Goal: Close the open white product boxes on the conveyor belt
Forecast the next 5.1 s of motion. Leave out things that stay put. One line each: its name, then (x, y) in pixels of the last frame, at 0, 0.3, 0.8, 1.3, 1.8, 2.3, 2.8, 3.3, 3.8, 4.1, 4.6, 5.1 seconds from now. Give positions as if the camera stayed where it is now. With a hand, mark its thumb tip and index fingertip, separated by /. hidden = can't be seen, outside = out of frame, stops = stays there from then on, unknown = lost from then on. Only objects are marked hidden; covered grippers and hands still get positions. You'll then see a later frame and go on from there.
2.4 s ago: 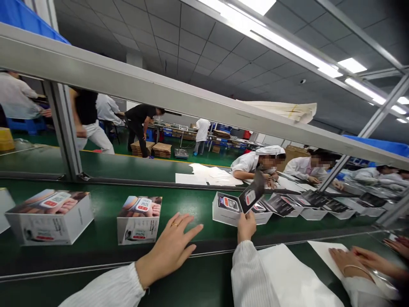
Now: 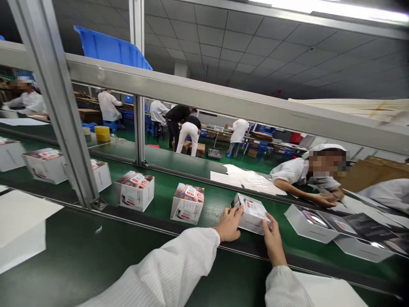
white product box: (251, 213) (236, 215) (216, 214) (152, 194) stops
white product box: (310, 224) (310, 224) (310, 224) (310, 224) (310, 224) (310, 224) (310, 224) (310, 224) (238, 202) (225, 201) (218, 202) (185, 202)
white product box: (361, 245) (361, 245) (361, 245) (361, 245) (361, 245) (361, 245) (361, 245) (361, 245) (361, 245) (361, 245) (361, 245) (250, 211)
left hand: (239, 233)/(244, 204) (234, 222)/(248, 199) (221, 220)/(229, 196) outside/(241, 291) outside/(242, 292) outside/(240, 292) (219, 306)/(239, 293) outside/(246, 296) (229, 306)/(239, 297) (228, 248)/(240, 234) (211, 221)/(220, 196) (192, 211)/(205, 189)
right hand: (262, 219)/(265, 213) (245, 211)/(242, 207) (237, 222)/(234, 218) (236, 234)/(231, 228) (236, 236)/(230, 231) (236, 236)/(230, 230) (236, 236)/(230, 230) (263, 227)/(260, 224) (258, 214)/(258, 209) (249, 220)/(247, 210) (238, 206)/(239, 202) (246, 214)/(247, 213)

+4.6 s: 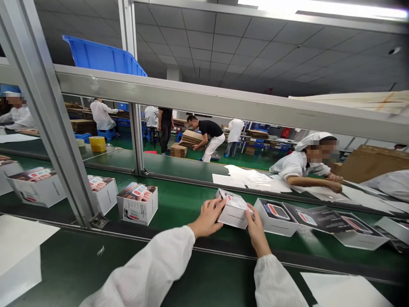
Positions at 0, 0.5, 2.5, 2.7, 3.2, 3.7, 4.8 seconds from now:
white product box: (233, 210) (198, 215) (156, 204) stops
white product box: (276, 217) (265, 215) (219, 215) (206, 215) (196, 212) (151, 208) (151, 208)
white product box: (358, 233) (358, 233) (358, 233) (358, 233) (358, 233) hidden (248, 221)
left hand: (220, 225)/(226, 198) (200, 217)/(211, 193) (216, 216)/(226, 194) (201, 215)/(212, 193) (194, 214)/(203, 190) (224, 260)/(236, 232) (230, 231)/(232, 207)
right hand: (246, 207)/(246, 203) (254, 215)/(255, 213) (231, 213)/(230, 209) (238, 223)/(234, 220) (274, 220)/(270, 217) unknown

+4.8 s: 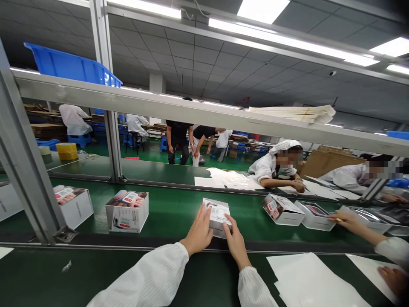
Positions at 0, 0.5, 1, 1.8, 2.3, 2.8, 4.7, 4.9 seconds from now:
white product box: (216, 217) (214, 220) (188, 221) (80, 203) stops
white product box: (283, 210) (283, 210) (283, 210) (283, 210) (283, 210) (283, 210) (195, 206) (198, 208)
left hand: (209, 232)/(211, 208) (206, 229)/(221, 205) (188, 222)/(196, 198) (208, 288)/(220, 258) (212, 298)/(220, 269) (210, 297)/(220, 270) (196, 240)/(202, 220) (192, 229)/(191, 206)
right hand: (226, 223)/(226, 215) (228, 213)/(221, 210) (217, 221)/(214, 221) (216, 225)/(212, 225) (215, 223)/(212, 224) (252, 216)/(260, 211) (205, 216)/(208, 206) (210, 214)/(215, 207)

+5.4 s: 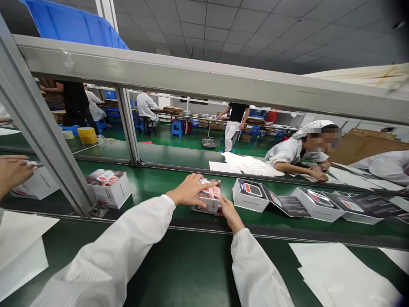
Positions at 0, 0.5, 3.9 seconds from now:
white product box: (208, 198) (180, 199) (45, 193)
white product box: (251, 195) (242, 194) (131, 191)
white product box: (318, 204) (318, 204) (221, 204)
left hand: (205, 207)/(216, 184) (183, 203)/(193, 181) (222, 209)/(233, 185)
right hand: (219, 194)/(215, 196) (263, 199)/(261, 202) (236, 207)/(234, 205)

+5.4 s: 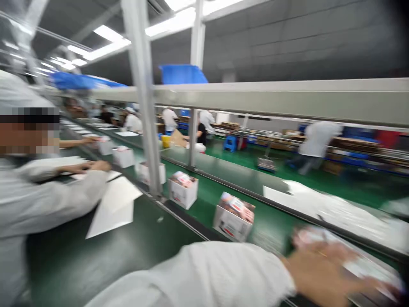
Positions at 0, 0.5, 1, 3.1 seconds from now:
white product box: (342, 256) (301, 245) (273, 237) (166, 178)

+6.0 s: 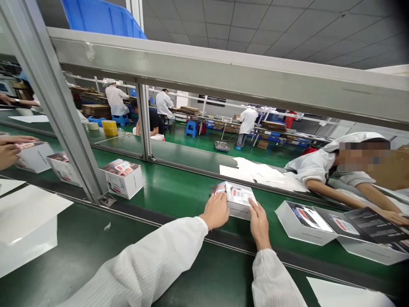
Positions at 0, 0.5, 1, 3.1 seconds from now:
white product box: (235, 200) (227, 192) (225, 208) (159, 186)
white product box: (305, 223) (305, 223) (305, 223) (231, 202)
left hand: (227, 209)/(232, 195) (221, 216)/(229, 201) (227, 212)/(248, 199) (221, 209)/(240, 191)

